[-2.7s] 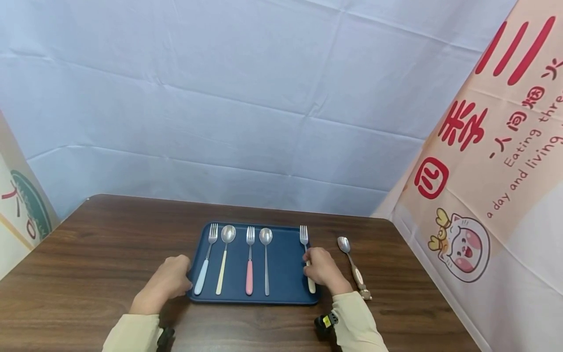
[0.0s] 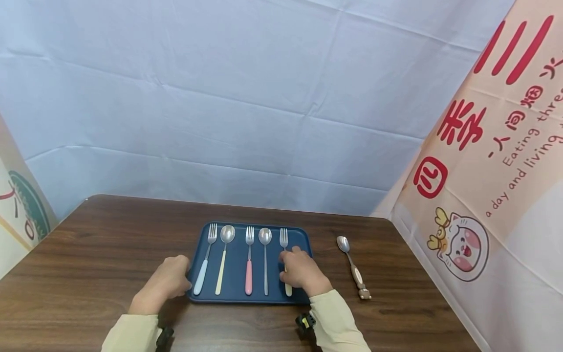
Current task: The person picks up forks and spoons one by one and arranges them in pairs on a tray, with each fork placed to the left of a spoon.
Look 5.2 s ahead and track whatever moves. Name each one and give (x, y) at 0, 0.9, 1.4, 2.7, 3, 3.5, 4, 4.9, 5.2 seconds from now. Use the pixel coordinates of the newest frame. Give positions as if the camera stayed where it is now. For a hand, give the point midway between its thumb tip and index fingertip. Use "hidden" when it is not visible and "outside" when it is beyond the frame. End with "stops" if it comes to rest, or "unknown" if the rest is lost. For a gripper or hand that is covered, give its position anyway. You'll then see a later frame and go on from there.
metal spoon with decorative handle: (353, 267) (353, 267) (353, 267) (353, 266) (353, 266) (351, 262) (339, 261) (311, 259) (305, 261)
right hand: (288, 267) (309, 265) (329, 270) (359, 277) (359, 277) (356, 272) (341, 270) (314, 268) (308, 272)

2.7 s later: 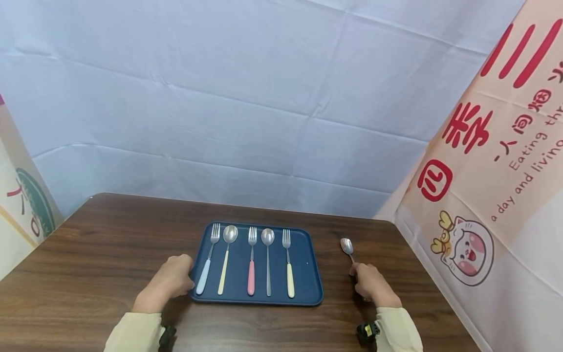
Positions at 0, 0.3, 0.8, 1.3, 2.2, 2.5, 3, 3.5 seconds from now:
metal spoon with decorative handle: (355, 268) (355, 268) (354, 264) (342, 263) (314, 260) (308, 262) stops
right hand: (362, 279) (362, 279) (359, 274) (344, 272) (316, 270) (310, 273) stops

